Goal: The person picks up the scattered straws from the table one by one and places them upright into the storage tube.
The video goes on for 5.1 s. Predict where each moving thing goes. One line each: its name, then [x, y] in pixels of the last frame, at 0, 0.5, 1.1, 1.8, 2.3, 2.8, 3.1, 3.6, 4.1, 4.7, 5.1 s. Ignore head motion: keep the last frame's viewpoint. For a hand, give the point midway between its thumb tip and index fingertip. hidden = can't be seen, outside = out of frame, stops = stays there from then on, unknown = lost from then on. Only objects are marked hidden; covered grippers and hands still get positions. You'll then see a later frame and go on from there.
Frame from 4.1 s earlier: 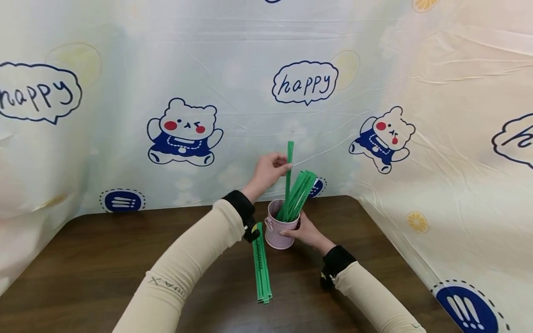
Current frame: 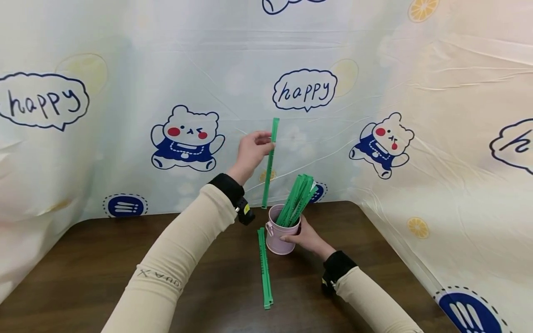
green wrapped straw: [270, 163] [286, 185] [292, 206] hidden hidden hidden hidden hidden hidden hidden hidden
green wrapped straw: [263, 268] [263, 268] [263, 268] [263, 268] [263, 267] [254, 268] [248, 270] [235, 264] [247, 205] [287, 187] [292, 205]
left hand: [266, 139] [281, 163] [288, 194] [265, 192] [251, 242] [252, 245] [246, 243] [238, 239] [247, 181] [280, 167] [288, 192]

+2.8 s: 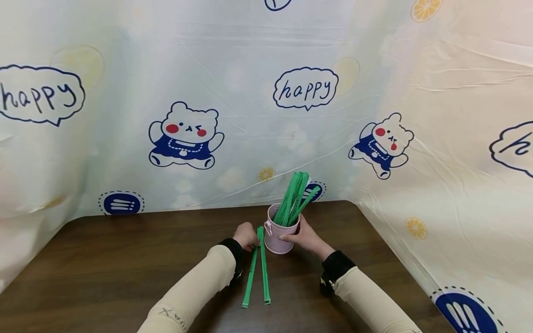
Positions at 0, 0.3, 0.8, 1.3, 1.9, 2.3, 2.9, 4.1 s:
green wrapped straw: [252, 267] [247, 270] [234, 264] [246, 204] [287, 186] [292, 204] [290, 206] hidden
left hand: [250, 244] [245, 243] [237, 239] [247, 180] [280, 166] [287, 192] [287, 200] [254, 239]

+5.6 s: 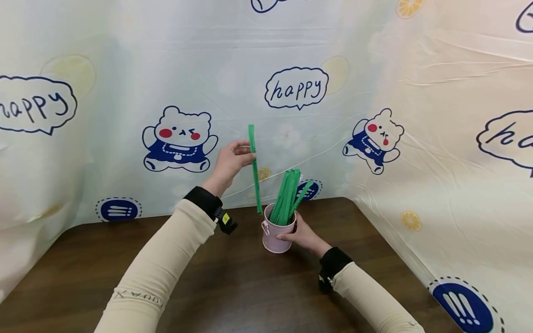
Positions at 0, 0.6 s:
green wrapped straw: [255, 168] [283, 196]
left hand: [246, 151] [277, 178]

